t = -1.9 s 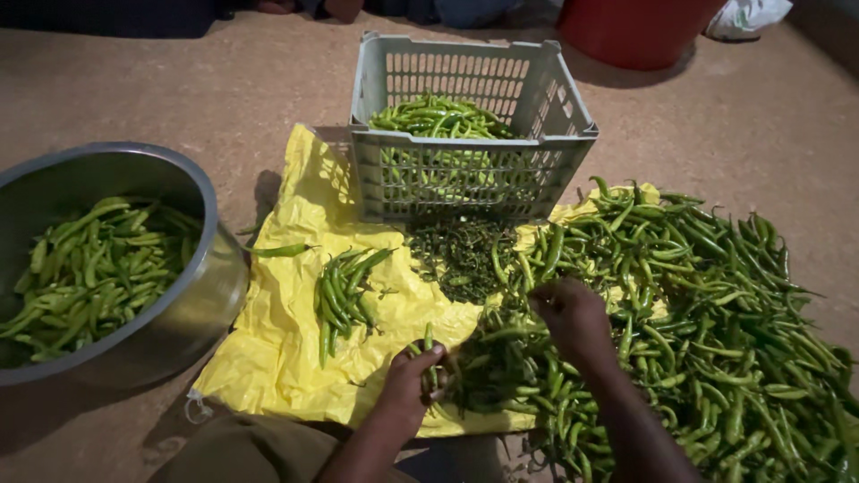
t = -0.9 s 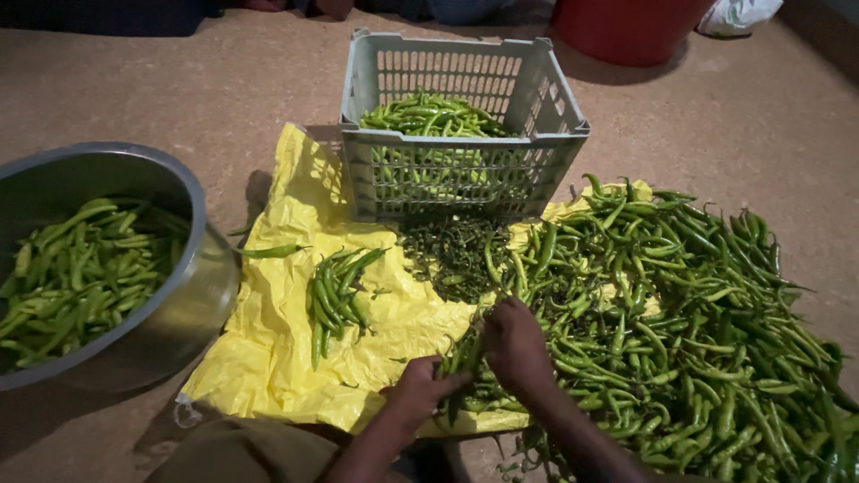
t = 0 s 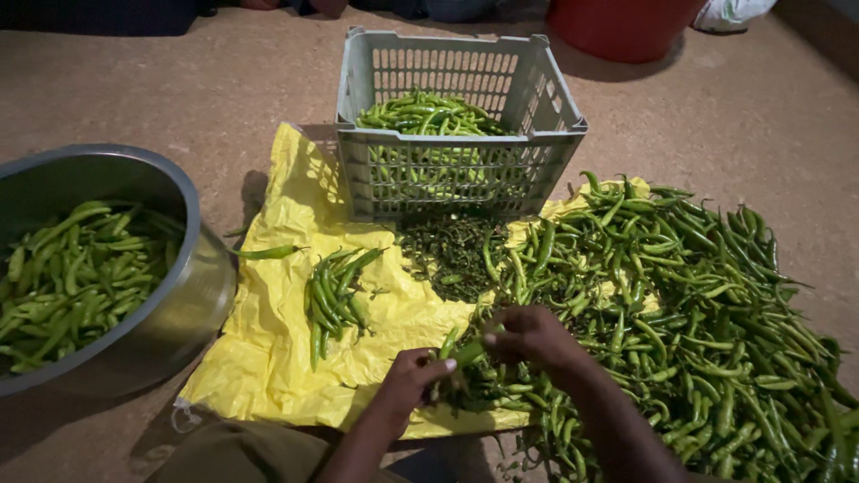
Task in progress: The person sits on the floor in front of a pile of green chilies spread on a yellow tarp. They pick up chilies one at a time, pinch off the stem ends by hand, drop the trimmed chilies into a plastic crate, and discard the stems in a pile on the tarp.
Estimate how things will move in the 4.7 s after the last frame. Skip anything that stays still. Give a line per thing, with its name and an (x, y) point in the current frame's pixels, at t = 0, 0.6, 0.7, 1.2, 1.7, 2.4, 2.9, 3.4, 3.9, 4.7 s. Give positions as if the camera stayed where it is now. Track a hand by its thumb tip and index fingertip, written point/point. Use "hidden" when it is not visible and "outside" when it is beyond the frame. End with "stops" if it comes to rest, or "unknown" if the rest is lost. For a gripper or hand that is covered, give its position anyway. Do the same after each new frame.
bunch of green chilies: (444, 357) (457, 340) (463, 335) (468, 312) (503, 306) (493, 307) stops
left hand: (455, 364)/(451, 372) (473, 347)/(458, 360) (472, 339)/(461, 357) (477, 323)/(478, 332) (514, 312)/(499, 307) (510, 314)/(488, 324) (512, 304)/(505, 307) (506, 317)/(498, 336) (509, 300)/(505, 314) (512, 305)/(507, 316)
right hand: (486, 338)/(484, 341) (497, 335)/(507, 332) (531, 302)/(536, 309) (559, 264)/(547, 241) (538, 295)/(540, 295) (529, 301)/(540, 303) (529, 289)/(529, 300) (516, 306)/(522, 317) (521, 292)/(521, 299) (522, 291)/(525, 299)

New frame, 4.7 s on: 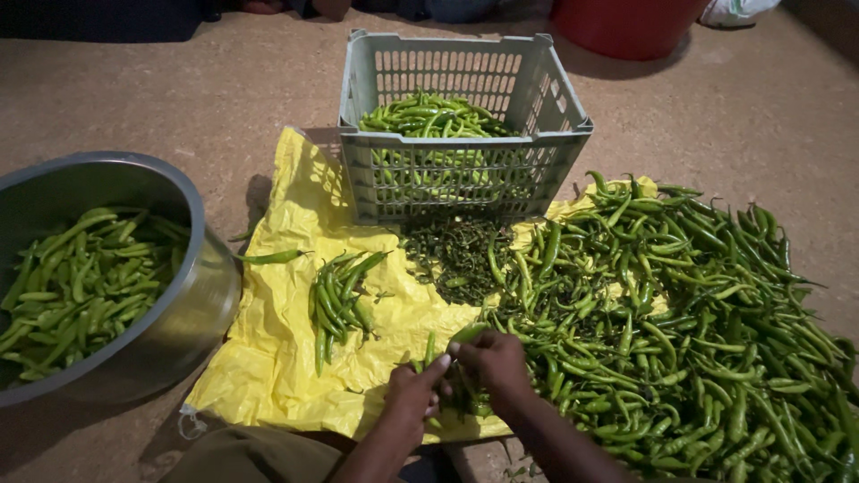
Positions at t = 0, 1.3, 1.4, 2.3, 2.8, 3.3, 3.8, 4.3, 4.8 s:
bunch of green chilies: (429, 356) (443, 351) (444, 350) (457, 349) (463, 359) (446, 343) (442, 342) (440, 343) (429, 337)
left hand: (446, 360)/(442, 372) (456, 362)/(453, 382) (456, 364)/(453, 384) (458, 370)/(451, 363) (462, 387)/(452, 372) (458, 353)/(454, 357) (455, 349)/(455, 362) (446, 345)/(449, 358) (441, 342)/(442, 352)
right hand: (455, 346)/(460, 354) (467, 342)/(475, 346) (467, 342)/(476, 349) (470, 339)/(477, 346) (474, 343)/(481, 354) (482, 323)/(493, 338) (484, 316)/(489, 331) (499, 319)/(506, 334) (478, 339)/(470, 332)

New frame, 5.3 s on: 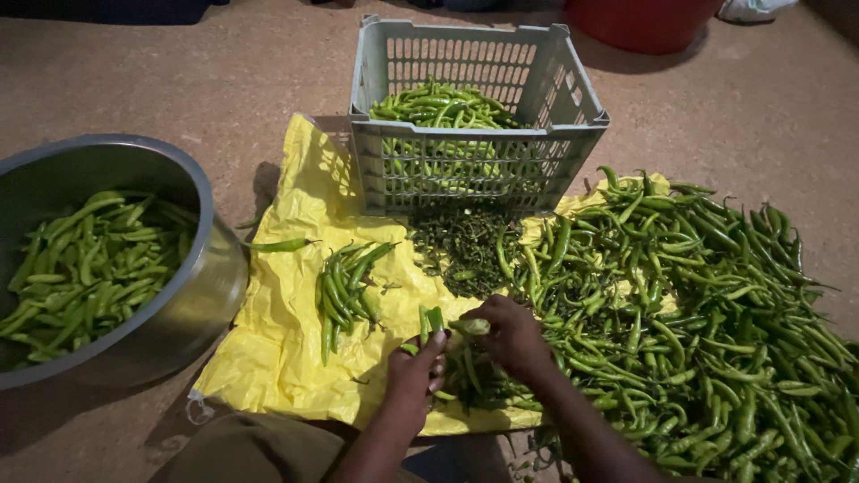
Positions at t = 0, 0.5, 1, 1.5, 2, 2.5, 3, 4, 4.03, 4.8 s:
thick split green chili piece: (471, 326) (467, 330) (462, 335) (458, 339) (462, 336) (463, 337) (465, 338) (468, 342) (468, 342) (464, 348)
right hand: (470, 338)/(466, 318) (475, 335)/(454, 328) (449, 350)/(454, 338) (463, 337)/(456, 332) (473, 323)/(468, 330) (477, 320)/(477, 331) (479, 318)/(480, 330) (482, 325)/(477, 322) (482, 324)/(476, 321) (478, 331)/(472, 327)

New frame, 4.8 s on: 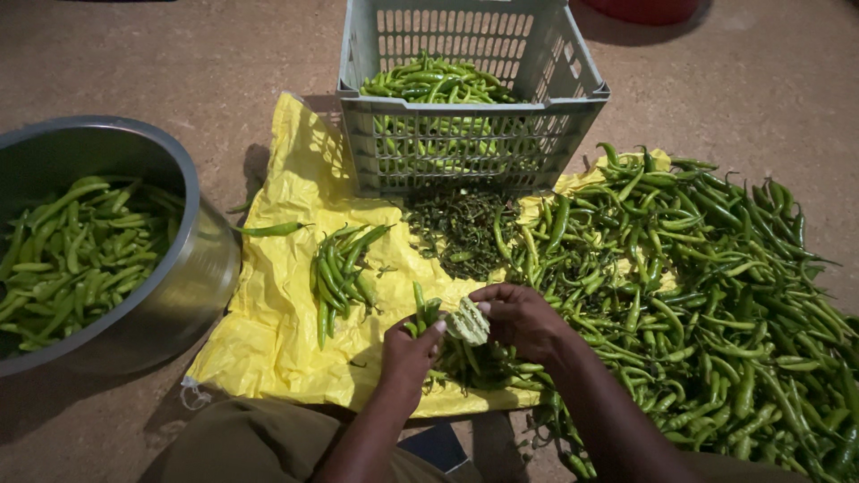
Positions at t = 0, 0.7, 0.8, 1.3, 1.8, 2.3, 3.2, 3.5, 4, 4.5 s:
bunch of green chilies: (424, 313) (418, 311) (414, 309) (176, 252) (148, 289) (2, 260) hidden hidden hidden hidden
thick split green chili piece: (467, 322) (459, 323) (454, 322) (132, 184) hidden hidden hidden hidden hidden hidden
slender light green chili: hidden hidden hidden hidden hidden hidden hidden hidden (415, 341) (393, 334)
left hand: (444, 327)/(439, 332) (437, 322)/(432, 330) (433, 320)/(429, 329) (134, 225)/(143, 223) (125, 245)/(131, 235) (23, 246)/(27, 241) (379, 336)/(381, 326) (431, 361)/(423, 340) (414, 357)/(403, 353) (408, 345)/(408, 334)
right hand: (481, 305)/(475, 301) (480, 296)/(471, 300) (479, 294)/(470, 299) (477, 297)/(468, 300) (476, 298)/(464, 300) (472, 299)/(462, 302) (434, 347)/(451, 345) (440, 323)/(443, 337) (440, 317)/(459, 322) (435, 342)/(437, 344)

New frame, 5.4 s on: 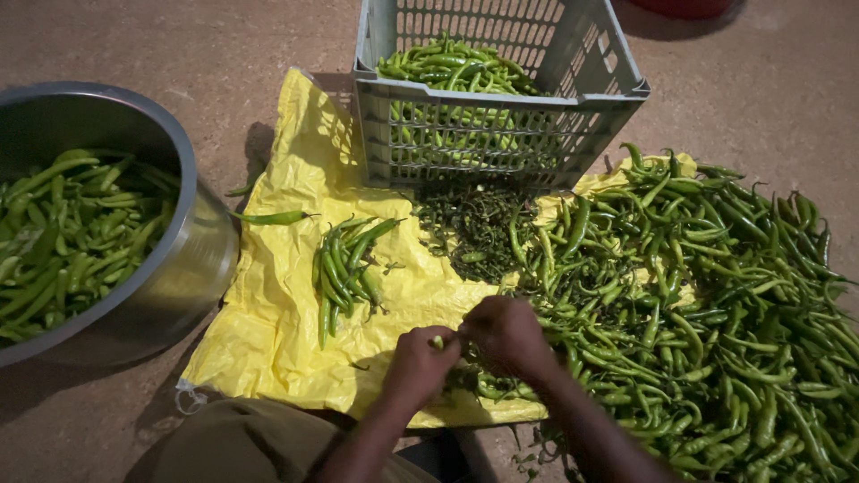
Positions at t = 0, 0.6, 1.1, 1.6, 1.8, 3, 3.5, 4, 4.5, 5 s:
slender light green chili: (438, 342) (420, 327) (390, 313) (377, 309) (384, 306) (386, 304) (405, 306) (407, 308) (402, 303) (398, 300)
left hand: (459, 346)/(458, 343) (442, 336)/(447, 336) (416, 311)/(419, 307) (407, 306)/(409, 301) (414, 302)/(418, 296) (417, 298)/(415, 297) (435, 302)/(430, 302) (433, 304)/(429, 303) (427, 300)/(420, 290) (425, 305)/(417, 288)
right hand: (462, 329)/(465, 327) (577, 246)/(567, 248) (830, 253)/(798, 259) (719, 262)/(696, 261) (513, 295)/(503, 305) (509, 290)/(507, 302) (443, 341)/(457, 344) (467, 329)/(476, 325) (557, 228)/(556, 230) (563, 166)/(568, 136)

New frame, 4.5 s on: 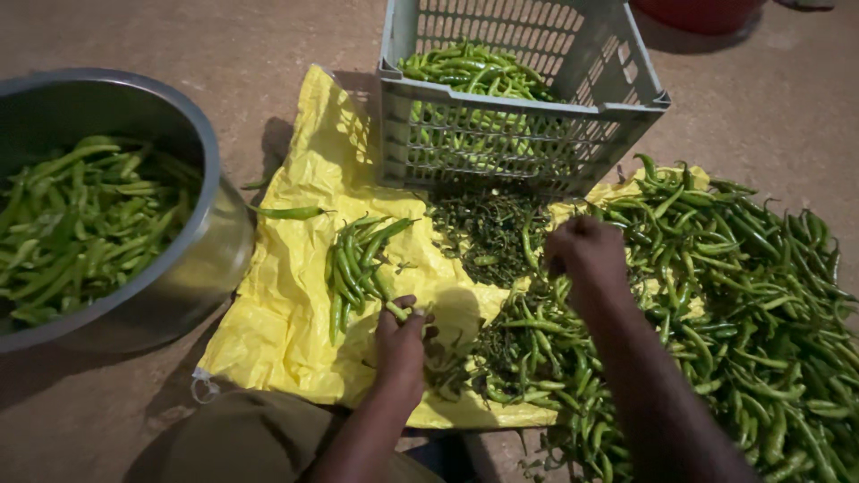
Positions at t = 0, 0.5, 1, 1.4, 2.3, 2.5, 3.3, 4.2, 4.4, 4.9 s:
slender light green chili: (397, 311) (393, 309) (414, 330) (423, 323) (451, 321) (418, 306) (459, 338) (443, 352) (448, 345) (446, 342)
left hand: (421, 309)/(415, 299) (419, 315)/(412, 297) (421, 312)/(426, 296) (410, 293)/(442, 300) (474, 331)/(477, 313) (444, 315)/(445, 299) (479, 350)/(475, 343) (458, 378)/(445, 356) (465, 362)/(453, 345) (466, 353)/(446, 345)
right hand: (552, 247)/(552, 249) (561, 187)/(567, 157) (523, 367)/(525, 348) (474, 381)/(471, 372) (476, 358)/(467, 348) (491, 348)/(499, 355) (481, 338)/(477, 347) (484, 364)/(492, 355) (478, 356)/(469, 351) (501, 337)/(506, 344)

